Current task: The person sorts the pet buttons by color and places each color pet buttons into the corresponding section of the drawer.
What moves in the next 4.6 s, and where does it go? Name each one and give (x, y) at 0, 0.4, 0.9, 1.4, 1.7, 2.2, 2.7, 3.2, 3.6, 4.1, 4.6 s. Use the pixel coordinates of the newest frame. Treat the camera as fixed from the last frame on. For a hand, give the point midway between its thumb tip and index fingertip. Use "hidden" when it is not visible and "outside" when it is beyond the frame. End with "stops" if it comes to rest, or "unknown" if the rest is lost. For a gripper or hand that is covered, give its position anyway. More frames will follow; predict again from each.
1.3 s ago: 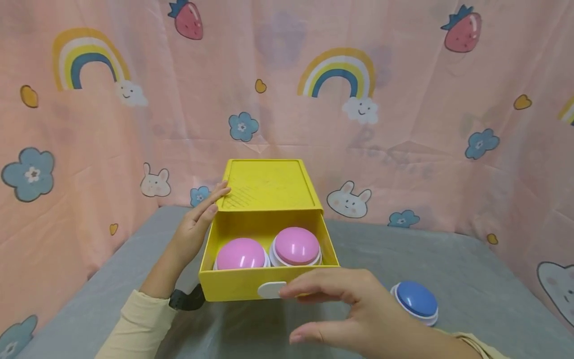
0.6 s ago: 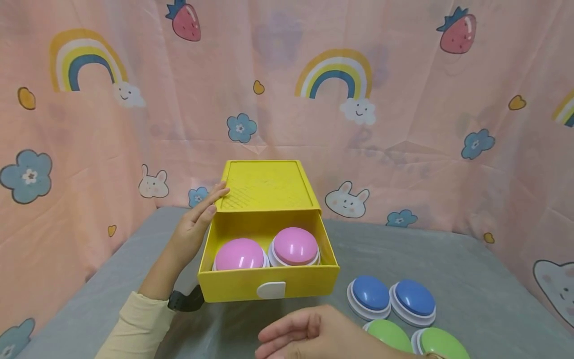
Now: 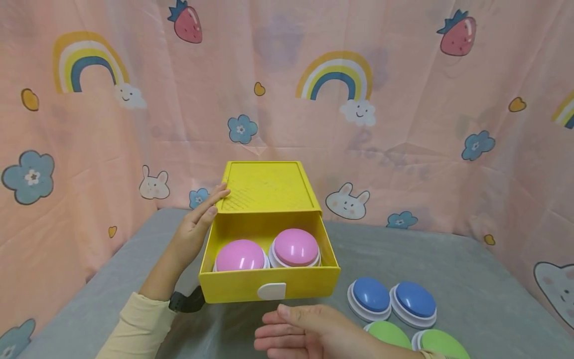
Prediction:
yellow plastic drawer with white handle: (269, 268) (269, 268) (269, 269) (269, 269) (269, 267) (271, 264) (272, 258) (272, 255) (270, 250) (270, 243) (269, 238)
right hand: (279, 312) (279, 297) (281, 290) (280, 287) (279, 283) (282, 276) (281, 267) (281, 262) (280, 255) (277, 247) (277, 240)

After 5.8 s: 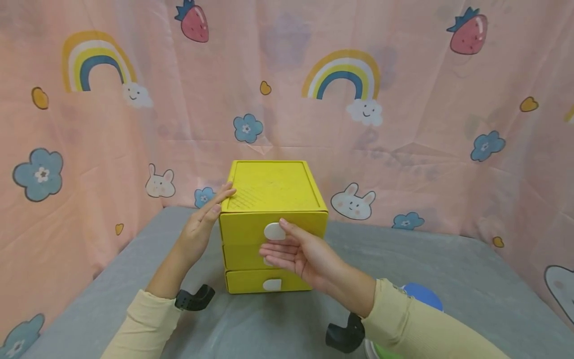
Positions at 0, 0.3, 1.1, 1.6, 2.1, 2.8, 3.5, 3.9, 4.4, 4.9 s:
yellow plastic drawer with white handle: (272, 256) (272, 256) (272, 256) (272, 256) (272, 256) (271, 255) (271, 257) (273, 268) (274, 281) (274, 291)
right hand: (282, 229) (282, 228) (285, 236) (290, 256) (287, 261) (284, 259) (282, 258) (284, 275) (284, 299) (285, 318)

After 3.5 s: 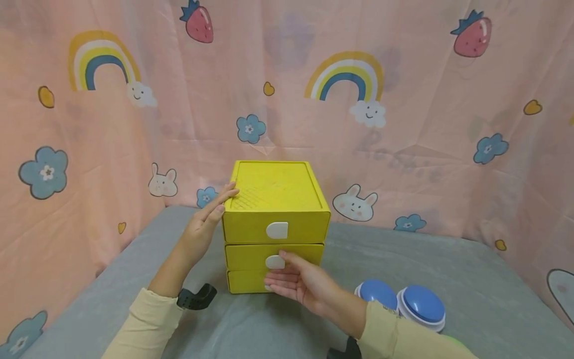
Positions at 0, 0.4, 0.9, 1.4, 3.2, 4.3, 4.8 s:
yellow plastic drawer with white handle: (274, 257) (276, 269) (277, 281) (276, 291) (276, 304) stops
right hand: (284, 258) (286, 275) (286, 300) (287, 318) unknown

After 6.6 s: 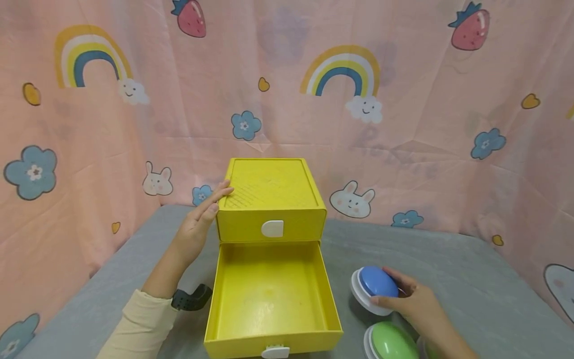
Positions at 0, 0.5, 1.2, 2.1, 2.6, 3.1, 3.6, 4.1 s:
blue pet button: (375, 289) (373, 290) (362, 282) (308, 278) (282, 280) (263, 289) (256, 293) (254, 305)
right hand: (382, 278) (382, 276) (371, 268) (318, 266) (290, 270) (267, 281) (262, 288) (260, 301)

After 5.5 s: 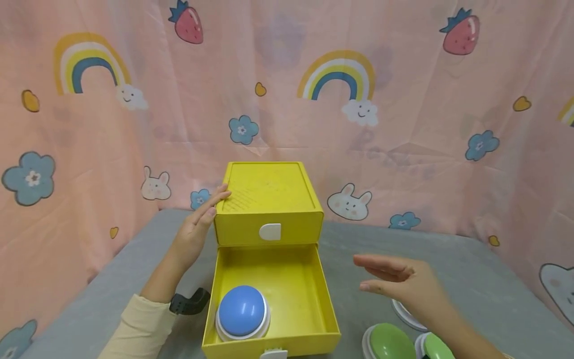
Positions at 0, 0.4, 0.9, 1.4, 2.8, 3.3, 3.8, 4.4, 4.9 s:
blue pet button: (410, 313) (410, 313) (410, 313) (410, 313) (419, 305) (412, 289) (386, 285) (360, 281) (336, 281)
right hand: (364, 266) (415, 259) (438, 259) (443, 263) (426, 293) (421, 279) (394, 274) (369, 270) (346, 268)

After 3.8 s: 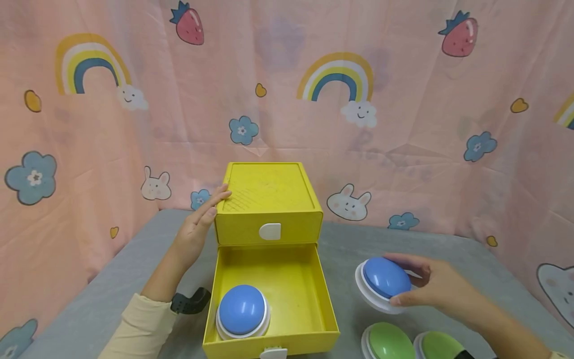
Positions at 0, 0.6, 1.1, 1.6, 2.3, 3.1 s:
blue pet button: (384, 283) (358, 279) (335, 279) (309, 283) (294, 295) (294, 307)
right hand: (392, 274) (368, 269) (345, 267) (319, 275) (301, 289) (298, 304)

